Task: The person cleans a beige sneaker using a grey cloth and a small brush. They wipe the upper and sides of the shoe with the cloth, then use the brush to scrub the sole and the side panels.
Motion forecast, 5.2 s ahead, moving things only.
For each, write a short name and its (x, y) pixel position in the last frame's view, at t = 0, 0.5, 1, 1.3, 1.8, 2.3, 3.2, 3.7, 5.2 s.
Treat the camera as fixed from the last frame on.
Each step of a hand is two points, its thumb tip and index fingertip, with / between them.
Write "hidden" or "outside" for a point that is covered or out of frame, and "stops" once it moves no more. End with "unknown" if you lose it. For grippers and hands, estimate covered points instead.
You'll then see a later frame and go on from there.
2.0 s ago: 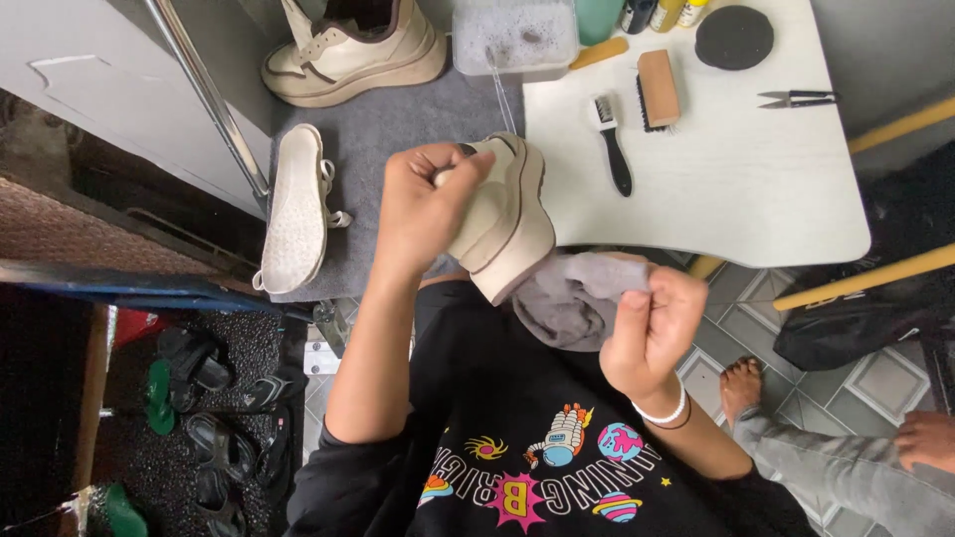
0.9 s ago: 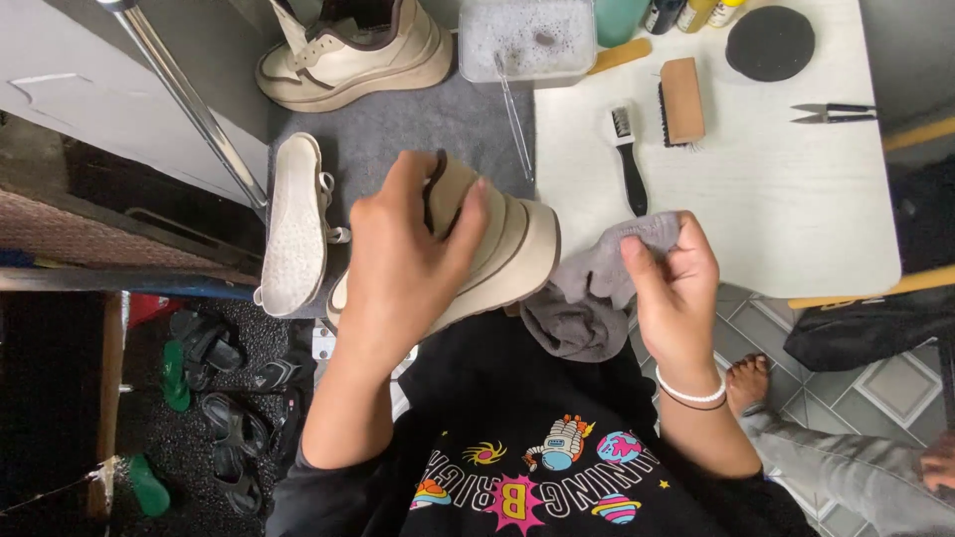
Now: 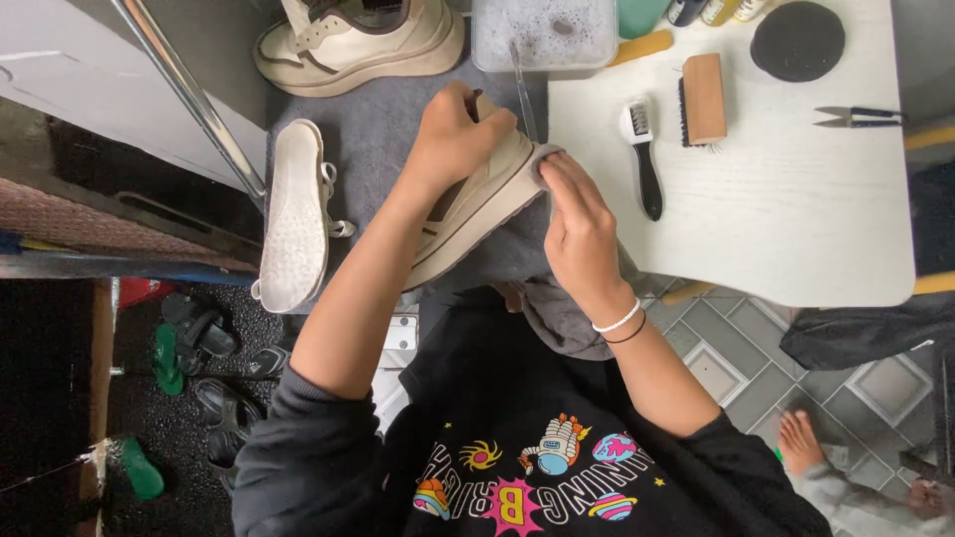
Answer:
grey cloth: (564, 298) (556, 287) (562, 286) (544, 297) (562, 298) (562, 302) (534, 297) (549, 297) (563, 334)
right hand: (565, 193)/(543, 165) (541, 210)/(519, 185) (479, 243)/(450, 236) (522, 197)/(494, 177) (459, 265)/(427, 258) (490, 243)/(456, 233) (524, 218)/(493, 203) (531, 210)/(504, 194) (453, 290)/(427, 281)

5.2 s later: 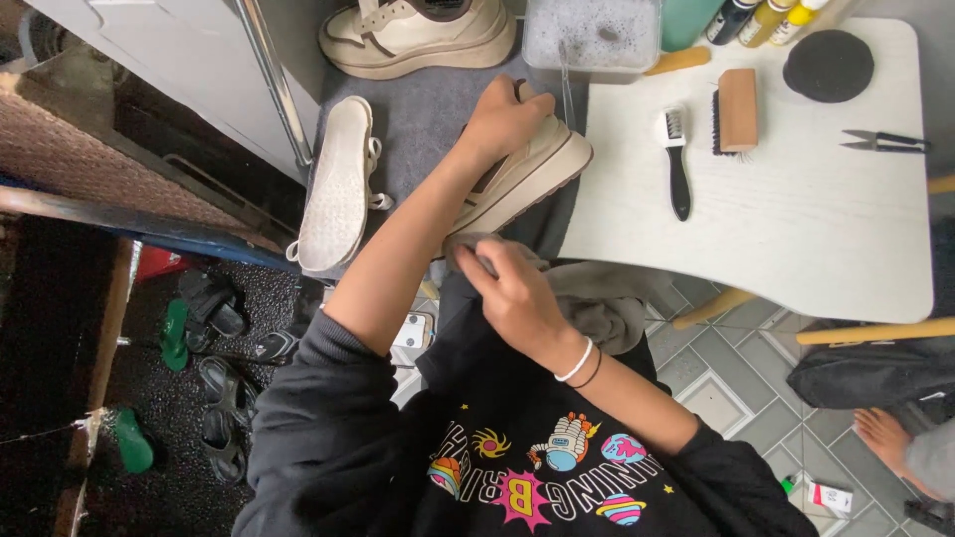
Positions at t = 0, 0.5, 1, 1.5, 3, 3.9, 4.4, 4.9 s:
beige sneaker: (515, 175) (514, 178) (514, 178) (515, 178) (480, 67) (497, 93) (545, 111) (550, 45)
grey cloth: (589, 306) (592, 307) (598, 308) (601, 300) (847, 237) stops
left hand: (544, 102)/(530, 103) (548, 104)/(529, 105) (549, 103)/(528, 105) (552, 92)/(510, 109) outside/(424, 47) (426, 13)/(447, 30) (533, 82)/(515, 59) outside
right hand: (484, 259)/(462, 247) (470, 264)/(453, 253) (519, 257)/(485, 244) (564, 329)/(639, 288) (619, 258)/(622, 225) (563, 282)/(542, 202) (574, 286)/(574, 173) (604, 197)/(604, 99)

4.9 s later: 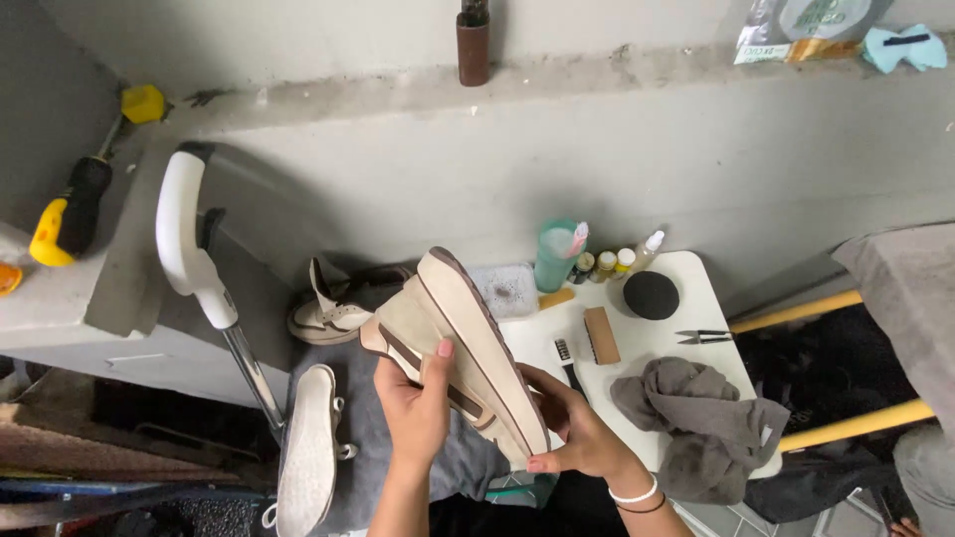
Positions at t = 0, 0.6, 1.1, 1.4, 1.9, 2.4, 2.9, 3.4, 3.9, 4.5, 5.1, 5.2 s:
beige sneaker: (463, 355) (479, 370) (456, 369) (463, 363) (401, 381) (393, 376) (413, 366) (413, 374) (424, 384) (414, 383) stops
clear-handled toothbrush: (487, 349) (487, 349) (487, 349) (487, 349) (487, 349) (487, 349) (487, 349) (487, 349) (487, 349) (480, 339) (514, 287) (516, 286)
left hand: (441, 342)/(437, 330) (480, 431)/(414, 384) (501, 442)/(427, 373) (504, 447)/(441, 377) (438, 434)/(376, 383) (419, 410)/(370, 367) (429, 391)/(399, 361) (426, 399)/(400, 371) (437, 405)/(413, 375) (422, 406)/(397, 372) stops
right hand: (526, 463)/(511, 367) (529, 511)/(526, 393) (525, 519)/(522, 396) (514, 515)/(511, 396) (511, 487)/(511, 455) (509, 406)/(505, 413) (508, 379)/(497, 361) (623, 393)/(629, 373) (648, 379)/(645, 379) (486, 360)/(496, 338) (557, 295)/(549, 306) (563, 297)/(545, 298)

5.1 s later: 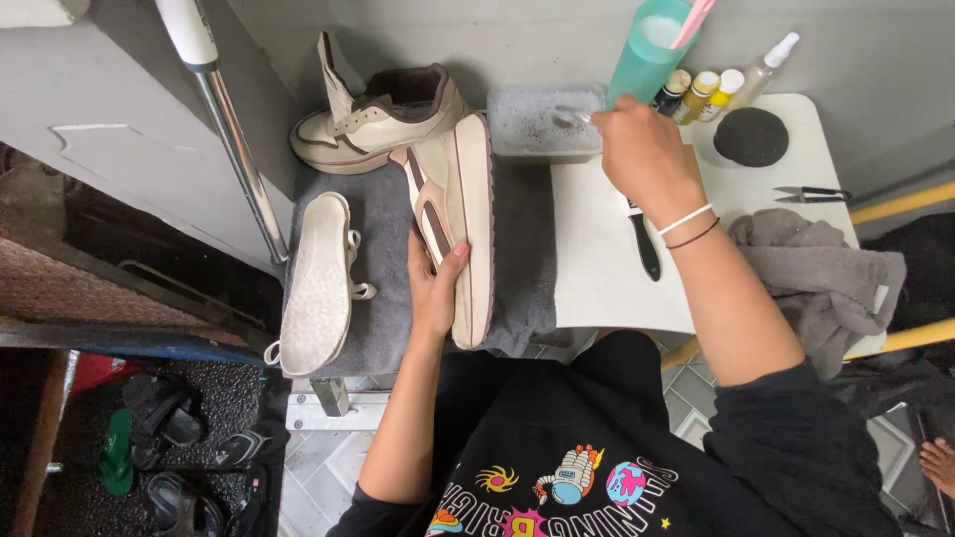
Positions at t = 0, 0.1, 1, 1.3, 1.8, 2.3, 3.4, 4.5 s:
beige sneaker: (455, 221) (455, 222) (495, 232) stops
clear-handled toothbrush: (582, 118) (581, 122) (611, 119) (617, 123) (615, 138) (595, 162) (569, 222) (558, 218)
left hand: (461, 244)/(436, 211) (463, 246)/(437, 211) (494, 237)/(478, 213) (491, 225)/(466, 219) (489, 224)/(465, 220) (504, 224)/(472, 219) stops
right hand: (631, 136)/(617, 151) (635, 142)/(609, 147) (635, 136)/(618, 117) (637, 145)/(624, 125) (622, 163)/(614, 156) (621, 182)/(608, 169) (594, 234)/(584, 237) (582, 227)/(569, 229)

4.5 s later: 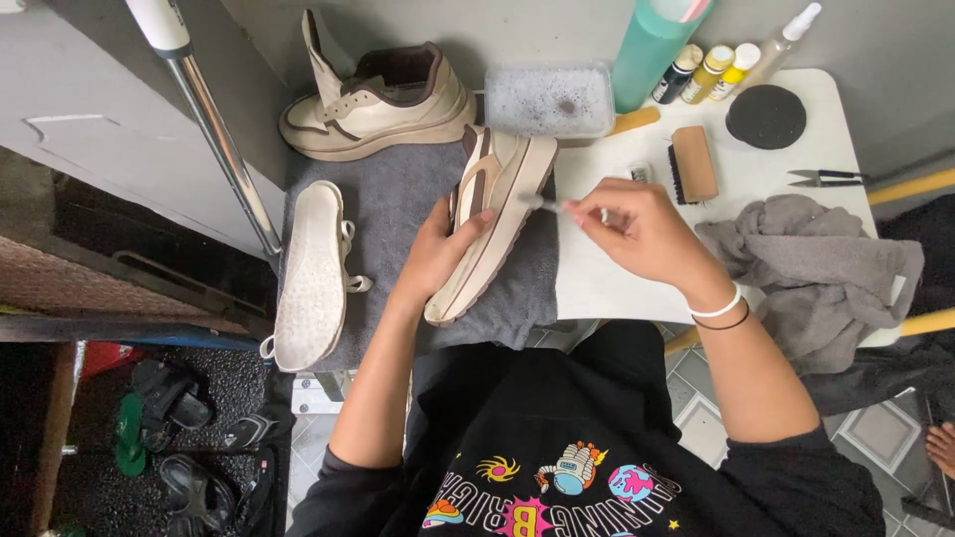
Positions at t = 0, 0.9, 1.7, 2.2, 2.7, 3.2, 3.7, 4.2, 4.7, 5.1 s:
clear-handled toothbrush: (558, 206) (552, 208) (546, 219) (568, 186) (555, 214) (558, 208) (553, 197) (566, 187) (569, 199) (551, 218)
right hand: (583, 216)/(569, 218) (576, 217)/(563, 218) (570, 227)/(559, 226) (592, 197)/(579, 196) (577, 223)/(564, 221) (580, 219)/(566, 214) (576, 205)/(562, 203) (585, 198)/(576, 201) (589, 209)/(577, 211) (573, 230)/(561, 232)

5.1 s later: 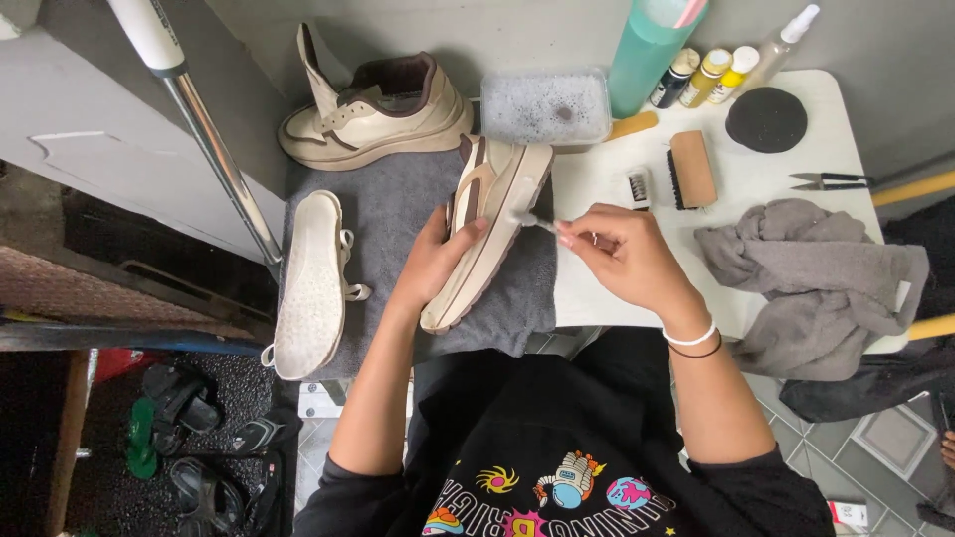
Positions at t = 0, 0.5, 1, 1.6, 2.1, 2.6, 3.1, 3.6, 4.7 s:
clear-handled toothbrush: (548, 225) (552, 225) (556, 214) (552, 227) (545, 239) (546, 240) (552, 220) (536, 263) (537, 282)
right hand: (569, 237)/(557, 239) (573, 235)/(563, 237) (570, 229)/(563, 231) (573, 235)/(564, 236) (566, 243)/(554, 246) (566, 246)/(558, 248) (575, 233)/(564, 233) (557, 267)/(546, 275) (562, 289)/(556, 299)

